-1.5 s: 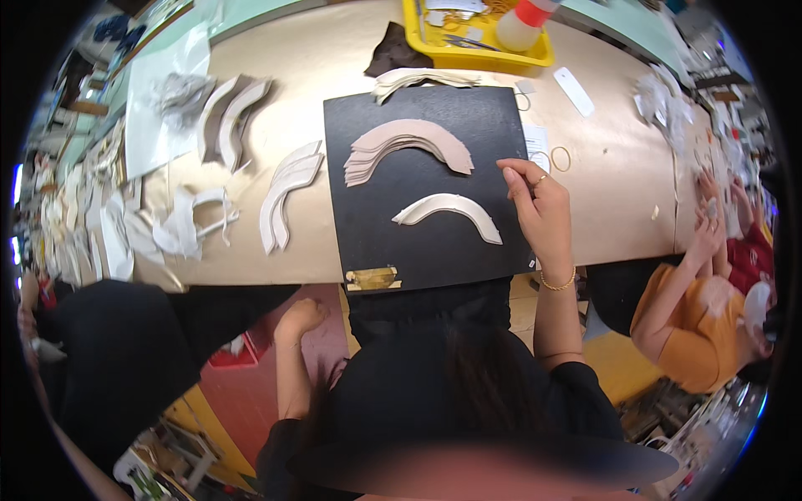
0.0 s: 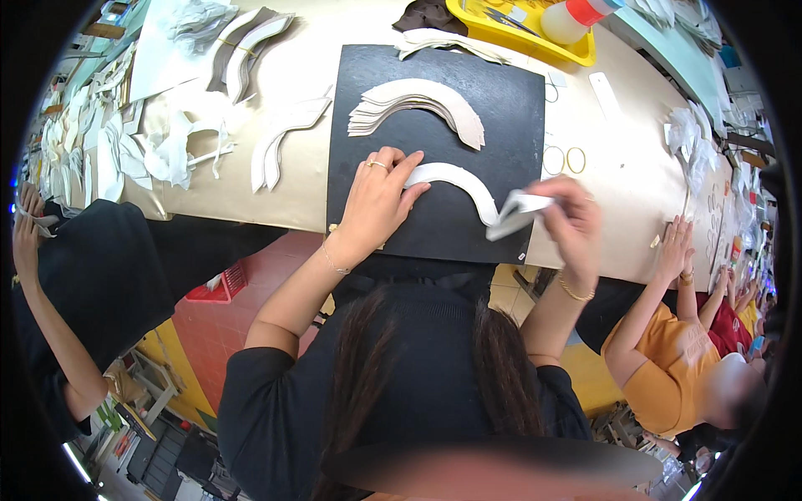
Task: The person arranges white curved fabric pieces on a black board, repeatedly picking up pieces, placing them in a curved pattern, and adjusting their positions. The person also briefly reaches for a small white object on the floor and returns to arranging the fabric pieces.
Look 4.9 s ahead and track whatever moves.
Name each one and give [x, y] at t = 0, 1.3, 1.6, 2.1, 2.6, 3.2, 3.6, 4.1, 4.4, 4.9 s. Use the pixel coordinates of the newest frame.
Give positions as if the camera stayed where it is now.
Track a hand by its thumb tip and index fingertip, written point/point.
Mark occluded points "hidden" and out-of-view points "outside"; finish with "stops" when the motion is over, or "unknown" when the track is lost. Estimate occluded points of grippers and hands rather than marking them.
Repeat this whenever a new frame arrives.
curved fabric piece with white lining: [456, 175] [273, 129] stops
curved beige fabric piece: hidden [420, 88] [434, 88] [454, 177] stops
thin white curved strip: [516, 209] [512, 219] [542, 212] [550, 223] [455, 195] [445, 166] [444, 172] stops
left hand: [421, 188]/[418, 156] [398, 99]/[383, 75] [408, 106]/[406, 91] [409, 187]/[415, 160] [420, 202]/[412, 198] [409, 176]/[402, 175] stops
right hand: [540, 201]/[532, 189] [522, 212]/[513, 200] [549, 209]/[544, 192] [558, 216]/[558, 208] [484, 218]/[485, 219] [482, 185]/[488, 185] [484, 189]/[490, 190] [480, 191]/[486, 194] stops

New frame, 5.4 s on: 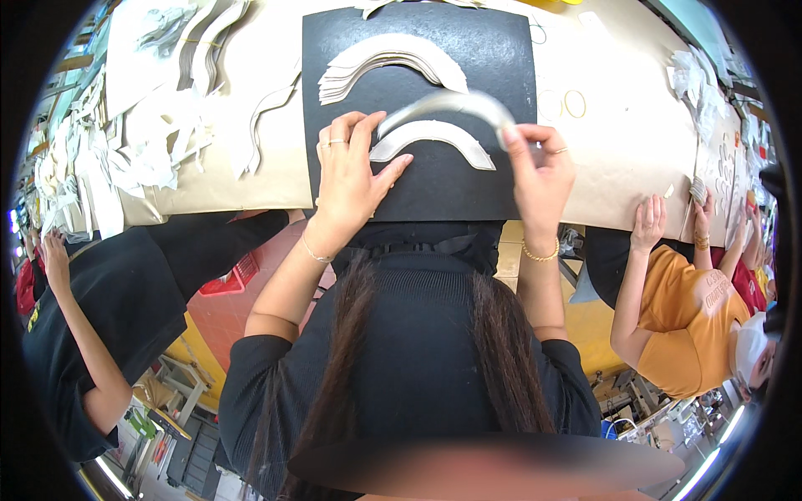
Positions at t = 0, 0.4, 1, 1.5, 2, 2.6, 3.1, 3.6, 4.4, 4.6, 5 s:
curved beige fabric piece: [434, 132] [434, 132] [434, 132] [434, 132] [441, 134] [440, 159] [264, 100] [237, 121] stops
curved beige fabric piece: hidden hidden hidden hidden hidden hidden hidden [401, 43] [418, 139] stops
thin white curved strip: [459, 101] [507, 71] [507, 71] [507, 71] [509, 71] [520, 80] [523, 93] [545, 111] [493, 142] [452, 168] [440, 155]
thin white curved strip: [434, 129] [434, 129] [434, 129] [434, 129] [440, 135] [436, 161] [262, 101] hidden hidden hidden hidden
left hand: [402, 156]/[379, 113] [462, 193]/[452, 136] [462, 191]/[458, 140] [463, 190]/[470, 148] [441, 144]/[440, 121] [440, 168]/[439, 142] [263, 109]/[259, 97] [386, 48]/[378, 29] [416, 154]/[387, 92] [440, 206]/[428, 114] [415, 164]/[409, 171]
right hand: [506, 132]/[512, 133] [533, 117]/[554, 109] [493, 138]/[508, 111] [522, 113]/[549, 91] [527, 108]/[541, 104] [545, 112]/[550, 113] [544, 114]/[546, 116] [561, 124]/[562, 123] [523, 159]/[517, 151] [476, 172]/[473, 166] [473, 162]/[476, 162]

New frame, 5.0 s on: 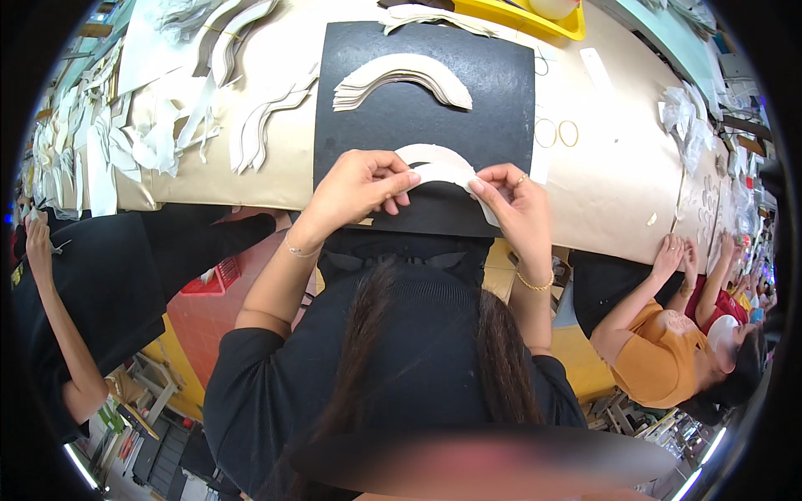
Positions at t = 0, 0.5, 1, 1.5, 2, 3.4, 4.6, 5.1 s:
thin white curved strip: [441, 172] [424, 153] [424, 154] [418, 153] [428, 155] [476, 147] [511, 106] [511, 106]
thin white curved strip: hidden hidden hidden hidden hidden hidden [587, 204] [441, 207]
left hand: [417, 178]/[410, 184] [397, 160]/[378, 168] [399, 162]/[377, 171] [386, 170]/[371, 177] [381, 170]/[368, 179] [392, 181]/[365, 171] [409, 208]/[410, 169] [423, 211]/[412, 203]
right hand: [471, 181]/[473, 181] [452, 152]/[462, 160] [451, 154]/[462, 160] [452, 157]/[467, 145] [479, 183]/[490, 169] [489, 166]/[491, 144] [631, 224]/[624, 217] [438, 211]/[436, 183]

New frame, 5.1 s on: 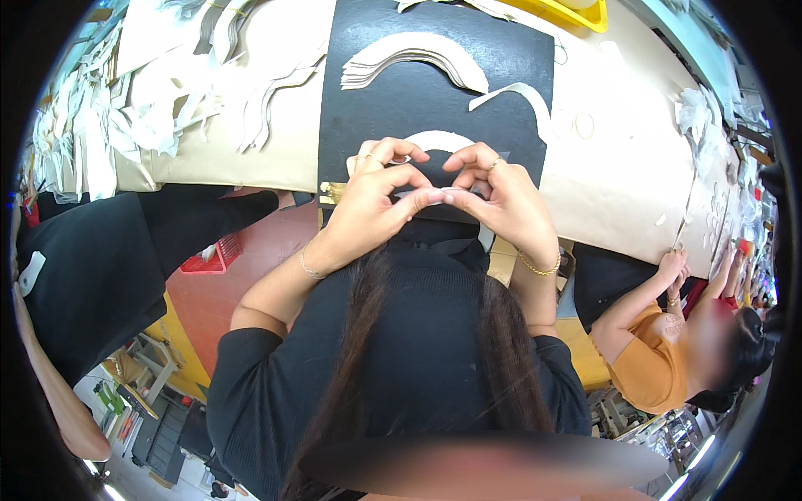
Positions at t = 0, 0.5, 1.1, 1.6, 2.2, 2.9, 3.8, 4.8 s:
curved beige fabric piece: [436, 139] [436, 139] [436, 139] [436, 139] [436, 139] [436, 139] [436, 139] [457, 144]
thin white curved strip: [451, 193] [443, 143] [441, 141] [440, 142] [439, 142] [443, 149] [440, 139] [457, 144]
left hand: [433, 196]/[421, 187] [411, 151]/[400, 149] [406, 147]/[396, 148] [409, 149]/[398, 149] [406, 154]/[391, 151] [410, 168]/[402, 147] [469, 209]/[480, 175] [442, 147]/[443, 126]
right hand: [448, 197]/[447, 168] [480, 157]/[483, 163] [471, 157]/[481, 165] [471, 159]/[481, 167] [470, 156]/[483, 158] [490, 179]/[498, 171] [500, 170]/[504, 158] [535, 104]/[538, 79]

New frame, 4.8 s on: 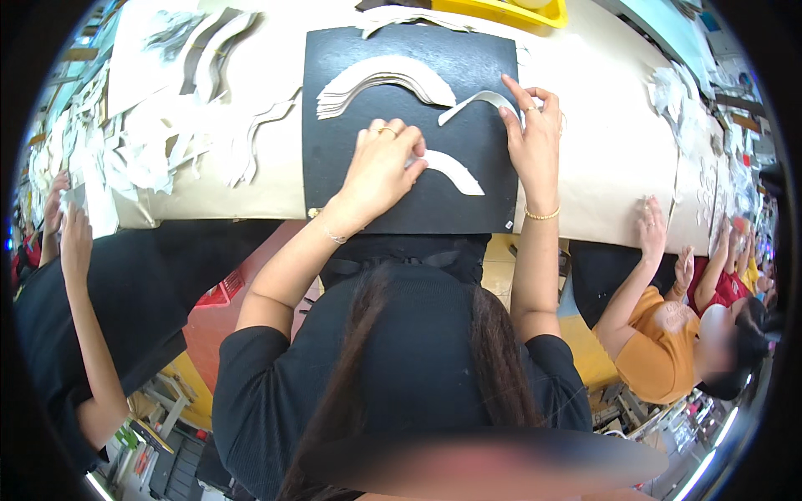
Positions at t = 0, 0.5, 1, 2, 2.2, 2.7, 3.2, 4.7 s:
curved beige fabric piece: hidden hidden hidden [410, 84] [463, 157] [432, 149] [432, 150] [399, 146]
thin white curved strip: [494, 98] [526, 122] [513, 126] [528, 138] [556, 139] [518, 144] [518, 148] [450, 159]
left hand: [420, 164]/[418, 144] [418, 167]/[415, 152] [301, 120]/[287, 102] [396, 120]/[401, 100] [420, 163]/[426, 144] [399, 159]/[398, 150] [405, 168]/[404, 161] [345, 140]/[346, 142]
right hand: [505, 109]/[505, 85] [532, 127]/[531, 124] [522, 132]/[518, 129] [538, 145]/[535, 140] [560, 144]/[556, 137] [525, 144]/[522, 141] [522, 145]/[520, 145] [473, 155]/[465, 163]

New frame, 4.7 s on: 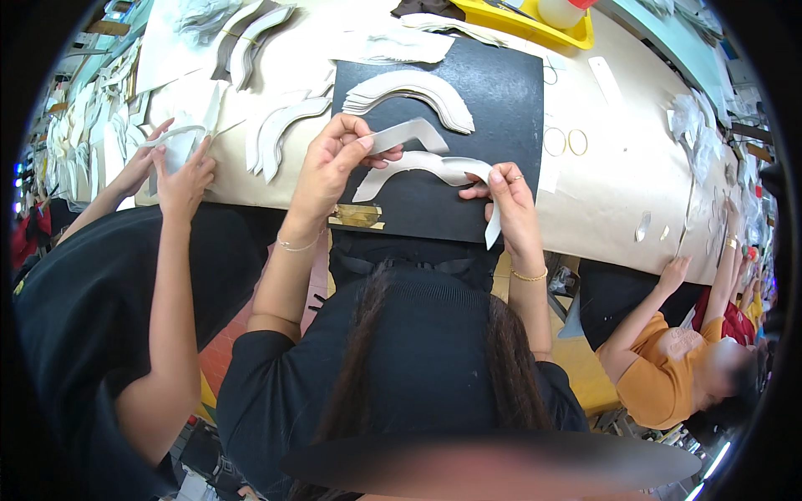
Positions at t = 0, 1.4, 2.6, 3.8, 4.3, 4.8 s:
curved beige fabric piece: [406, 130] [439, 191] stops
thin white curved strip: [474, 168] [483, 189] [420, 150] stops
left hand: [375, 140]/[375, 141] [449, 201]/[441, 148] [393, 162]/[381, 170] [397, 174]/[382, 166] [450, 199]/[457, 166] [446, 200]/[453, 169]
right hand: [496, 166]/[487, 174] [495, 186]/[491, 188] [448, 147]/[459, 156] [472, 165]/[482, 171] [475, 168]/[485, 176] [475, 161]/[500, 156]

